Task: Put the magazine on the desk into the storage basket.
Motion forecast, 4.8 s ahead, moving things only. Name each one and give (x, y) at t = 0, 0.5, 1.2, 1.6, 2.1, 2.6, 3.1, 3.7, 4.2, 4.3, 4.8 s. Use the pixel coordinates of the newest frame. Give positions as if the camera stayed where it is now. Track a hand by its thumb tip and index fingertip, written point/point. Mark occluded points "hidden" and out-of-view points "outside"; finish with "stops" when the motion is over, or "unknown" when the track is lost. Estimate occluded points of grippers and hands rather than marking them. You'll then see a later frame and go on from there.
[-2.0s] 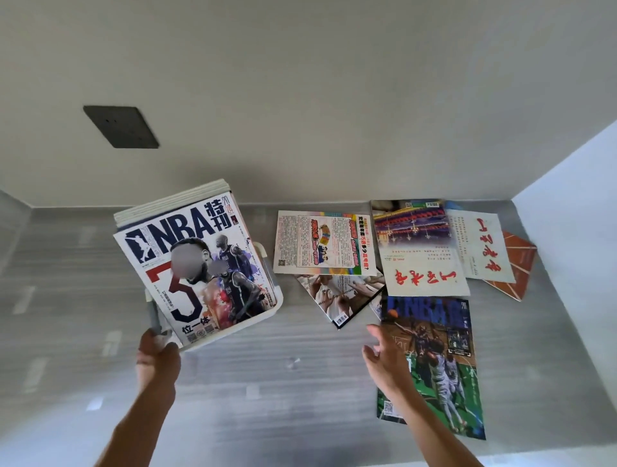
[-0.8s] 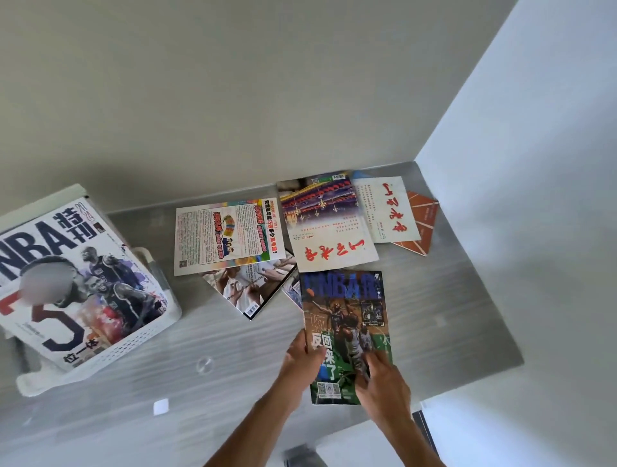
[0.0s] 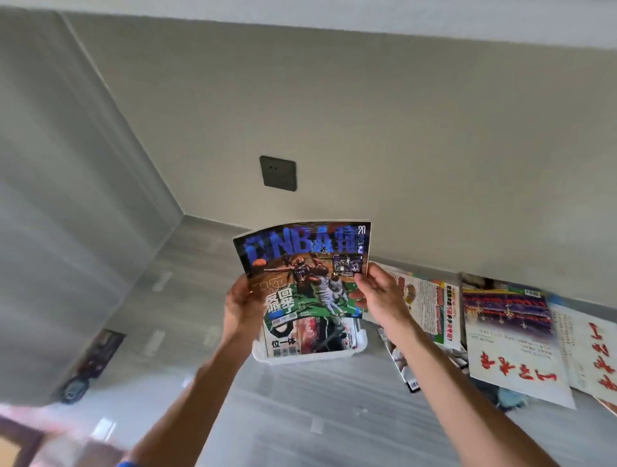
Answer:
NBA magazine with blue title and green court cover: (307, 272) (301, 295) (297, 291) stops
magazine with girl and reaching hands cover: (405, 366) (405, 366) (405, 366) (425, 354) (420, 352) (432, 355) (428, 358) (377, 359) (377, 347) (376, 368) (314, 296)
magazine with woman and pink title: (501, 395) (501, 395) (501, 395) (477, 396) (483, 396) (497, 400) stops
left hand: (265, 292)/(269, 271) (261, 302)/(258, 298) (420, 373)/(430, 361) (434, 386)/(435, 354) (434, 393)/(437, 352) (422, 373)/(434, 366) (383, 323)/(388, 307) (347, 358)/(357, 350) (341, 377)/(344, 355) (333, 375)/(341, 360) (276, 308)/(280, 299)
right hand: (355, 280)/(350, 276) (341, 297)/(341, 286) (465, 400)/(465, 371) (478, 449)/(484, 402) outside/(481, 418) (487, 448)/(487, 411) (458, 364)/(463, 360) (430, 348)/(432, 340) (418, 371)/(412, 357) (412, 381)/(409, 384) (357, 293)/(354, 291)

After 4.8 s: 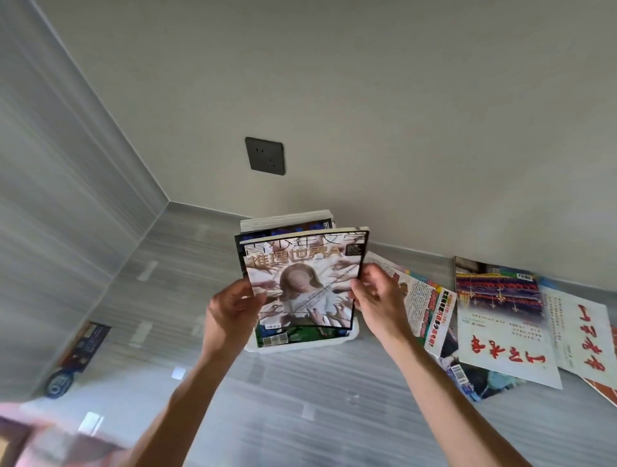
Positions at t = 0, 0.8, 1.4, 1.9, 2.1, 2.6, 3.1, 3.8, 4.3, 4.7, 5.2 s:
magazine with girl and reaching hands cover: (304, 284) (291, 290) (291, 290) (291, 290) (291, 290) (291, 290) hidden hidden hidden hidden hidden
Special Focus magazine with red and blue sunset cover: (419, 303) (400, 296) (442, 341) (431, 344) (399, 348) (325, 267) (294, 289) (292, 284) stops
white magazine with red calligraphy and purple night scene: (503, 320) (503, 320) (503, 320) (503, 320) (503, 320) (503, 320) (503, 320) (504, 320) (462, 357) (439, 364) (432, 349)
left hand: (263, 298)/(268, 288) (323, 337)/(332, 329) (426, 342)/(433, 321) (400, 355)/(411, 342) (364, 343)/(374, 336) (273, 261)/(285, 254) (246, 274)/(244, 263) (417, 360)/(426, 341) (447, 381)/(455, 366) (425, 421)/(432, 393) (433, 357)/(436, 310)
right hand: (348, 281)/(345, 279) (402, 352)/(393, 328) (464, 342)/(449, 342) (468, 361)/(464, 348) (441, 360)/(437, 352) (367, 268)/(366, 258) (327, 280)/(334, 263) (491, 375)/(494, 355) (447, 404)/(449, 383) (488, 413)/(486, 400) (502, 377)/(492, 357)

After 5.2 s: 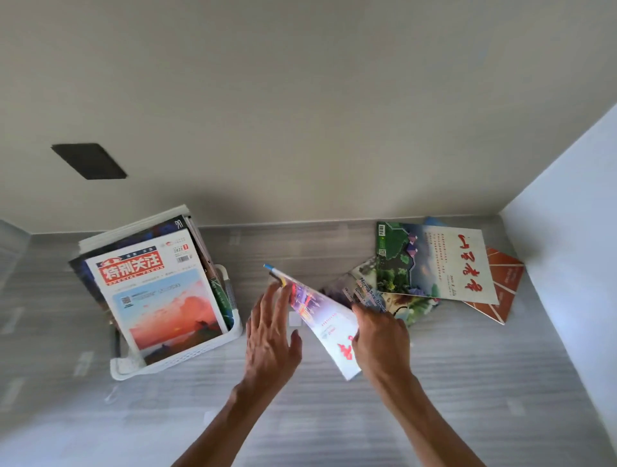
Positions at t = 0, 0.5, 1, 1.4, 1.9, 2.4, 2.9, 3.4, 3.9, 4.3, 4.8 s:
white magazine with red calligraphy and purple night scene: (323, 318) (285, 320) (246, 329) (227, 322) (163, 270) (164, 287) stops
white magazine with red calligraphy and green landscape: (434, 262) (434, 262) (434, 262) (434, 262) (434, 262) (434, 262) (433, 260) (440, 261) (446, 264) (386, 270) (231, 332)
left hand: (296, 332)/(289, 285) (249, 326)/(258, 334) (177, 358)/(180, 338) (144, 352)/(147, 332) (68, 294)/(76, 279) (183, 324)/(187, 300) (339, 333)/(348, 311) (418, 292)/(413, 274) (401, 296)/(411, 286) (346, 293)/(330, 253) (167, 352)/(171, 347)
right hand: (364, 331)/(355, 314) (332, 295)/(362, 253) (275, 344)/(273, 335) (245, 322)/(238, 317) (181, 259)/(175, 253) (288, 340)/(291, 321) (408, 303)/(412, 292) (466, 291)/(492, 291) (475, 298)/(489, 285) (444, 279)/(448, 262) (275, 314)/(270, 315)

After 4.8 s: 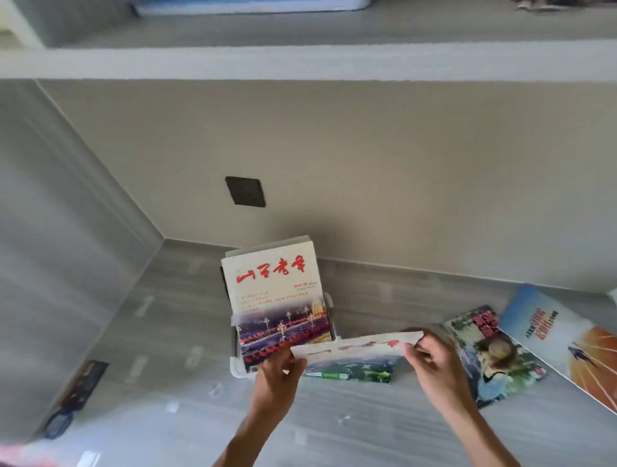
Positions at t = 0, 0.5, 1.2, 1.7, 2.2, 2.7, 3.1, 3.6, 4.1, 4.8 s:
white magazine with red calligraphy and green landscape: (352, 354) (270, 279) (272, 247) stops
magazine with woman and pink title: (492, 354) (492, 354) (492, 354) (473, 358) (475, 356) (444, 406) (445, 425) (394, 372) (286, 292) (283, 309)
left hand: (299, 360)/(305, 355) (210, 279)/(219, 273) (229, 305)/(224, 293) (384, 370)/(395, 355) (391, 383)/(398, 367) (395, 396)/(397, 381) (420, 412)/(423, 410) (354, 384)/(360, 386) (236, 304)/(243, 300) (251, 324)/(243, 296)
right hand: (399, 346)/(398, 346) (297, 240)/(291, 231) (332, 317)/(338, 302) (455, 406)/(455, 388) (452, 417)/(458, 406) outside (473, 462)/(475, 451) (431, 386)/(428, 381) (328, 299)/(324, 305) (326, 340)/(330, 322)

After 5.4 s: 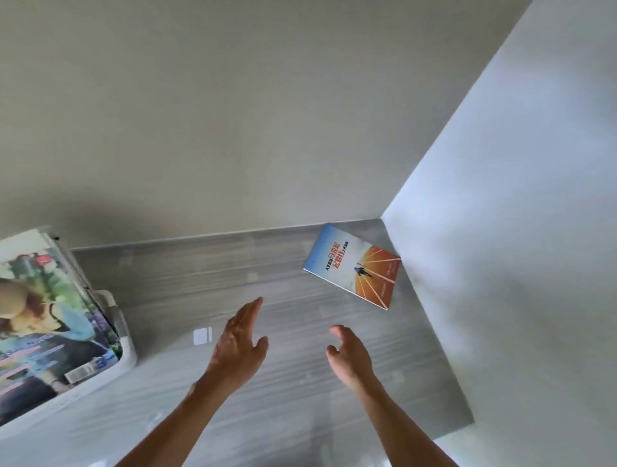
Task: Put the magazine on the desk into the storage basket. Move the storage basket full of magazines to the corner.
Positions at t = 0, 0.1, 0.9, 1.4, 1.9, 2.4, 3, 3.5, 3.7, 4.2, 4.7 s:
white magazine with red calligraphy and green landscape: (21, 243) (21, 243) (21, 243) (21, 243) (21, 243) (21, 243) (21, 243) (21, 243) (21, 243) (21, 243) (115, 281)
magazine with woman and pink title: (48, 332) (48, 332) (48, 332) (48, 332) (48, 332) (48, 332) (48, 332) (48, 332) (48, 332) (48, 332) (58, 389)
Special Focus magazine with pink front and running-track back: (353, 266) (353, 266) (360, 262) (323, 347) (257, 424) outside outside outside outside outside outside
white plastic storage basket: (77, 387) (77, 387) (77, 387) (77, 387) (77, 387) (77, 387) (77, 387) outside outside outside outside
thick stack of magazines with white NBA issue in front: (72, 265) (72, 265) (72, 265) (72, 265) (72, 265) (72, 265) (72, 265) (72, 265) (72, 265) (72, 265) (143, 272)
left hand: (269, 333)/(264, 293) (301, 324)/(295, 286) (319, 331)/(316, 303) (285, 350)/(279, 325) (247, 422)/(242, 395) (109, 454)/(115, 421) outside outside outside/(5, 439) (19, 459)/outside (45, 376)/(30, 337)
right hand: (337, 344)/(335, 328) (360, 329)/(359, 316) (380, 295)/(373, 289) (299, 373)/(289, 364) (290, 412)/(298, 408) (91, 435)/(94, 444) (34, 330)/(22, 329) (109, 392)/(98, 364) (97, 417)/(98, 395) (117, 424)/(136, 414) (111, 353)/(139, 316)

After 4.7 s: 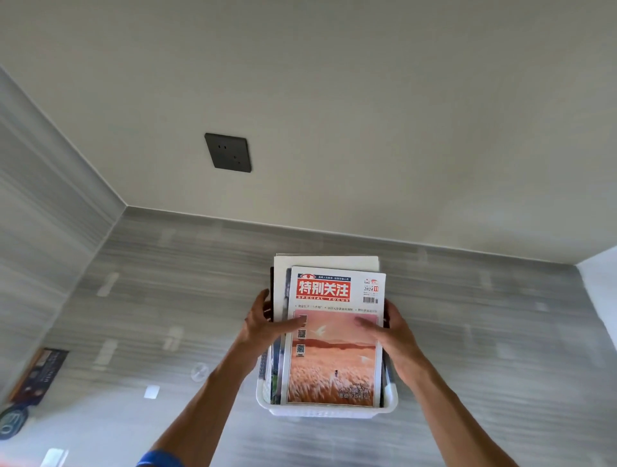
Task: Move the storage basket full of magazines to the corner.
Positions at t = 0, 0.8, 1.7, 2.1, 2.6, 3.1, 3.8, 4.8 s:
Special Focus magazine with pink front and running-track back: (334, 337) (329, 379) (334, 385) (331, 381) (336, 395) (340, 404) (48, 360) (25, 352)
white plastic storage basket: (326, 409) (326, 409) (326, 409) (326, 409) outside outside outside outside
thick stack of magazines with white NBA issue in front: (326, 258) (335, 316) (328, 294) (327, 291) (331, 303) (353, 314) outside outside
left hand: (306, 326)/(289, 291) (303, 377)/(278, 309) (305, 379)/(289, 335) (296, 372)/(281, 328) (301, 390)/(282, 344) (338, 385)/(325, 313) outside outside
right hand: (350, 325)/(361, 300) (361, 372)/(375, 318) (354, 368)/(357, 331) (372, 443)/(397, 423) (322, 447)/(318, 447) (323, 459)/(321, 454) (98, 389)/(95, 382) (57, 339)/(84, 335)

